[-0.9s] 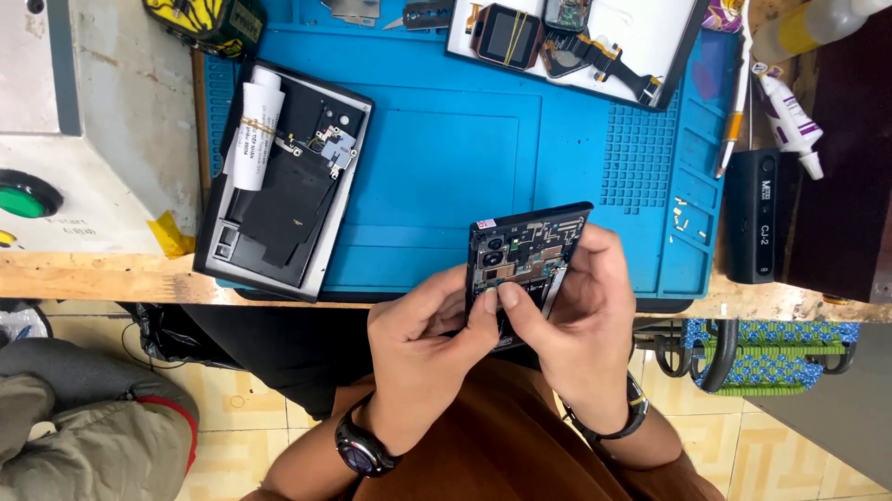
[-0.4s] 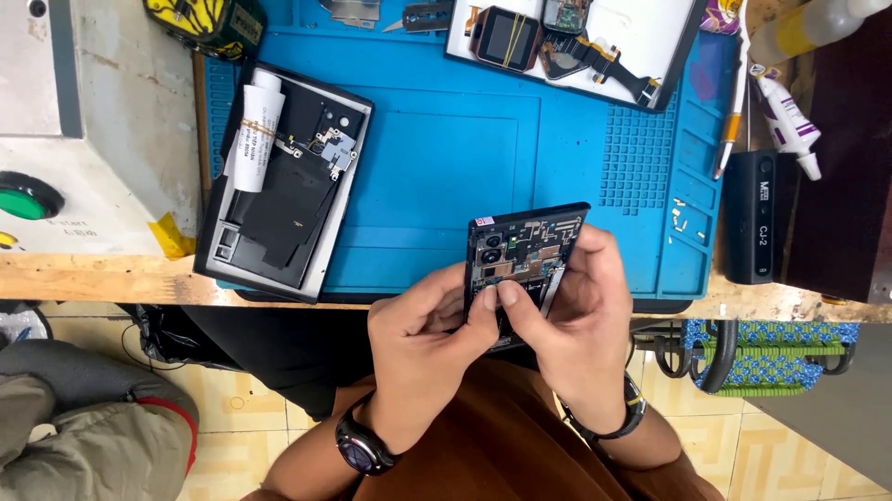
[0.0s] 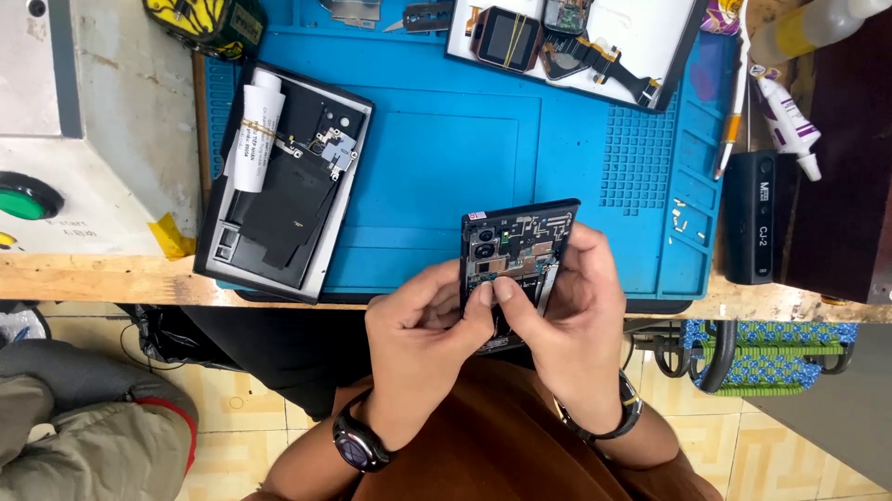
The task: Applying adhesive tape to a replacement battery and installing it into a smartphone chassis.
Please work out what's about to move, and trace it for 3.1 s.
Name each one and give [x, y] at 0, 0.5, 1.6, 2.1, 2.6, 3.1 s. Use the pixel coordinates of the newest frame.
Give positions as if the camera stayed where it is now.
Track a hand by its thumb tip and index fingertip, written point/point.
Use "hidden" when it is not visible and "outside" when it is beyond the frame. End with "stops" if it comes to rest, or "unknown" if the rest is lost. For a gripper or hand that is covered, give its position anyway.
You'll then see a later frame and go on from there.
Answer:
right hand: [499, 279]/[534, 235] [518, 273]/[530, 220] [516, 278]/[529, 215] stops

